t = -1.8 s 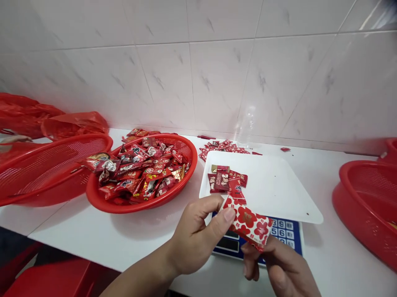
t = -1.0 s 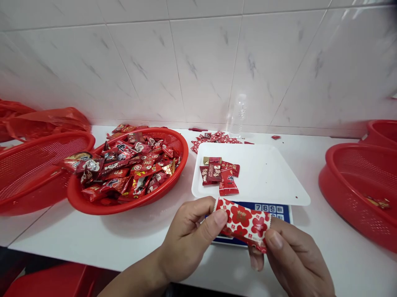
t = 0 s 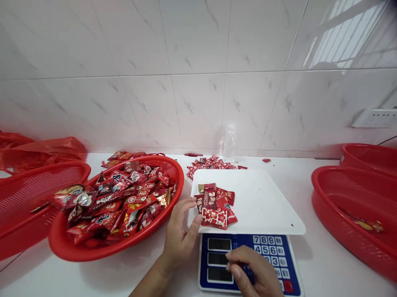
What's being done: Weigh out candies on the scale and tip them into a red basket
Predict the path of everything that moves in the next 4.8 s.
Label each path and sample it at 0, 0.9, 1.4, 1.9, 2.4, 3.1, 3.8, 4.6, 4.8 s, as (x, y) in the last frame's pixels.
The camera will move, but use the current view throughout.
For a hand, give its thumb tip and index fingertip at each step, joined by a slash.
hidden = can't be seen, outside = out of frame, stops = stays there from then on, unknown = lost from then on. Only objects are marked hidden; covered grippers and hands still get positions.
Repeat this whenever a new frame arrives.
white candy packet with red flowers: (215, 218) (204, 207) (204, 205) hidden hidden hidden hidden hidden hidden
handful of red and maroon candies: (216, 200) (202, 195) (201, 196) (208, 195) (207, 195) (203, 202) (216, 192) (221, 204) (219, 201)
left hand: (197, 216)/(197, 205) (184, 220)/(184, 205) (186, 216)/(188, 205) (186, 216)/(190, 207) (182, 217)/(190, 210) (183, 218)/(191, 212) (186, 216)/(193, 211) (189, 217)/(196, 213) (189, 217)/(196, 213)
right hand: (233, 269)/(228, 261) (195, 221)/(195, 198) (197, 213)/(198, 200) (207, 195)/(205, 185) (203, 187)/(202, 180) (196, 223)/(192, 196) (208, 185)/(204, 182) (219, 222)/(211, 195) (217, 210)/(210, 194)

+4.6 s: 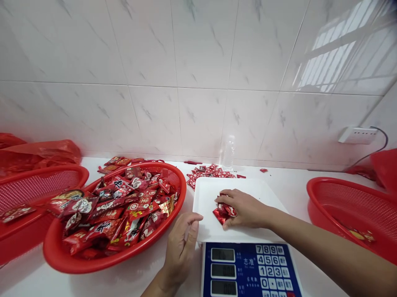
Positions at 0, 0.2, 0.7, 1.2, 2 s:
handful of red and maroon candies: (225, 212) (222, 209) (223, 199) (225, 205) (231, 231)
left hand: (195, 224)/(202, 220) (195, 223)/(202, 220) (197, 227)/(203, 224) (199, 227)/(205, 225) (210, 235)/(219, 222)
right hand: (224, 230)/(215, 203) (221, 218)/(213, 202) (223, 203)/(216, 195) (222, 208)/(221, 207) (226, 238)/(224, 220)

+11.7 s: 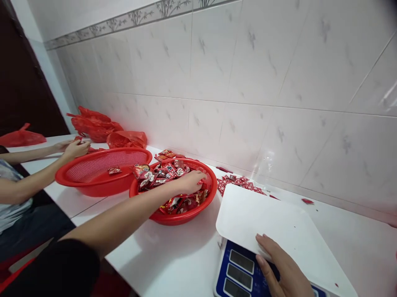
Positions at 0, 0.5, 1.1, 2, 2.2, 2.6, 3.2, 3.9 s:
red candy packet with black lettering: hidden hidden (257, 219) (294, 222) stops
small bunch of red candy packets: hidden hidden hidden hidden (203, 176) (233, 191) (255, 219) (256, 222)
left hand: (202, 186)/(209, 182) (208, 176)/(207, 174) (237, 181)/(237, 188) (211, 180)/(212, 178) (209, 175)/(209, 173) (238, 189)/(239, 182) (246, 212)/(249, 200) (212, 179)/(211, 175)

